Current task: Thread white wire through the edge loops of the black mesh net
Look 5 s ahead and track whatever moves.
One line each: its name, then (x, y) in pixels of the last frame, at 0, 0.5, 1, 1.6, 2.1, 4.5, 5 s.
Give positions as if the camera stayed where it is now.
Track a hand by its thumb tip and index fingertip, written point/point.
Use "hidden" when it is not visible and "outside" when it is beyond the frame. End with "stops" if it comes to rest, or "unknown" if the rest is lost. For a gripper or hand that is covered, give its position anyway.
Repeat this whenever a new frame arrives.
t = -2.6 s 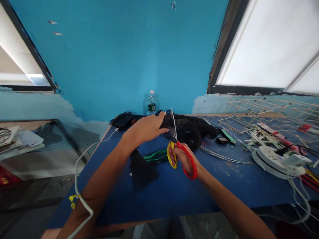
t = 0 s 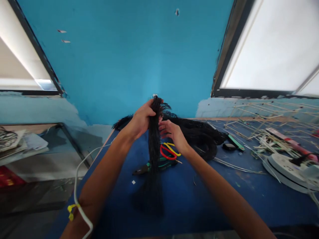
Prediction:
small piece of black net: (155, 139) (169, 124) (184, 114) (205, 126) (187, 139) (176, 130) (181, 153)
left hand: (158, 114)/(163, 102) (158, 102)/(157, 101) (132, 102)/(130, 92) (153, 111)/(156, 104) (162, 104)/(158, 99) (182, 114)/(181, 115) (185, 130)/(186, 129)
right hand: (165, 123)/(157, 127) (174, 102)/(170, 112) (227, 100)/(228, 103) (224, 97)/(222, 102) (172, 123)/(171, 123) (250, 138)/(256, 145) (223, 151)/(223, 153)

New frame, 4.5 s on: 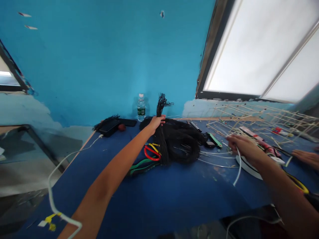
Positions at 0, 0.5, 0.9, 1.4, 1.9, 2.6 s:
small piece of black net: (161, 131) (166, 153) (163, 164) (149, 159) (145, 148) hidden
large black net bundle: (182, 139) (182, 139) (177, 137) (170, 141) (168, 126) (160, 138)
left hand: (167, 116)/(167, 116) (170, 131)/(171, 130) (169, 139)/(172, 134) (156, 132)/(155, 132) (157, 123)/(161, 121) (150, 142)/(158, 143)
right hand: (225, 137)/(230, 143) (204, 150)/(204, 152) (187, 142)/(181, 134) (184, 140)/(186, 141) (181, 127)/(180, 124) (183, 154)/(173, 157)

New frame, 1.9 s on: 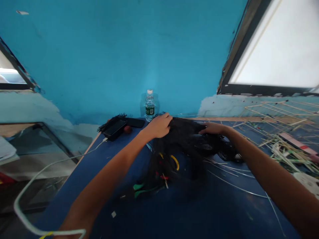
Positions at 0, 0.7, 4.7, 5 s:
large black net bundle: (187, 143) (174, 172) (200, 156) (199, 139)
long white wire: hidden (187, 133) hidden outside
left hand: (169, 129)/(174, 125) (160, 153)/(169, 153) (184, 156)/(186, 159) (211, 151)/(207, 127)
right hand: (198, 132)/(197, 128) (209, 187)/(191, 183) unknown

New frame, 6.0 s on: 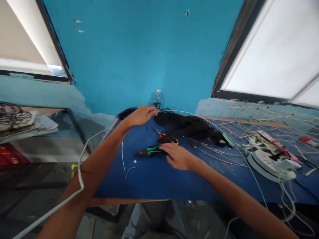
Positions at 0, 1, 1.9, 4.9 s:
green-handled pliers: (151, 151) (174, 144) (183, 127) (172, 130)
long white wire: (192, 116) (187, 108) (179, 115) (178, 120)
left hand: (157, 112)/(156, 117) (155, 109)/(156, 114) (154, 117)/(157, 120) (179, 136)/(177, 133)
right hand: (169, 155)/(161, 147) (169, 148)/(164, 151) (176, 126)/(176, 126) unknown

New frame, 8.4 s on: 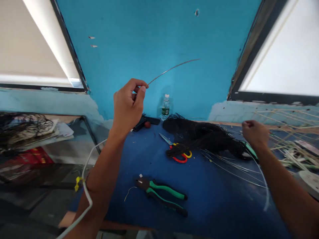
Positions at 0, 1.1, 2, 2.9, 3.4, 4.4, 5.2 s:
long white wire: (150, 83) (188, 116) (186, 181) (180, 142) (188, 93) (197, 113) (245, 103)
white wire offcut: (259, 166) (267, 174) (267, 174) (267, 174) hidden hidden hidden
left hand: (143, 89)/(148, 89) (180, 111)/(182, 120) (174, 168)/(163, 178) (175, 135)/(173, 139) (160, 97)/(164, 105) (162, 120)/(162, 125) (179, 114)/(191, 116)
right hand: (243, 122)/(238, 127) (213, 104)/(203, 117) (222, 153)/(212, 158) (178, 134)/(186, 135) (209, 97)/(213, 103) (202, 108)/(202, 117) (263, 111)/(269, 114)

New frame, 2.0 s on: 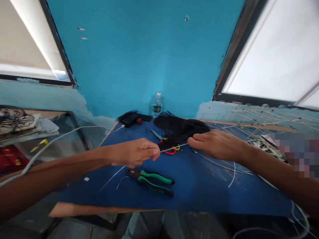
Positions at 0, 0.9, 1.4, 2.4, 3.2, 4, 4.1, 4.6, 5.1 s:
small piece of black net: (171, 141) (171, 141) (171, 141) (171, 141) (171, 141) (175, 110) (167, 112) (164, 123) (164, 102)
long white wire: (167, 149) (167, 125) (173, 89) (180, 103) (215, 97) (265, 90) (257, 83) (208, 126) (225, 147)
left hand: (162, 152)/(153, 162) (164, 127)/(163, 132) (152, 93)/(155, 101) (153, 115)/(153, 118) (168, 109)/(179, 112) (183, 108)/(184, 104) (176, 98)/(176, 97) (176, 107)/(175, 112) (149, 91)/(154, 92)
right hand: (202, 141)/(194, 146) (167, 127)/(174, 128) (193, 96)/(197, 102) (188, 106)/(188, 113) (233, 108)/(236, 110) (215, 102)/(213, 107) (203, 99)/(199, 105) (173, 102)/(176, 107) (196, 95)/(193, 98)

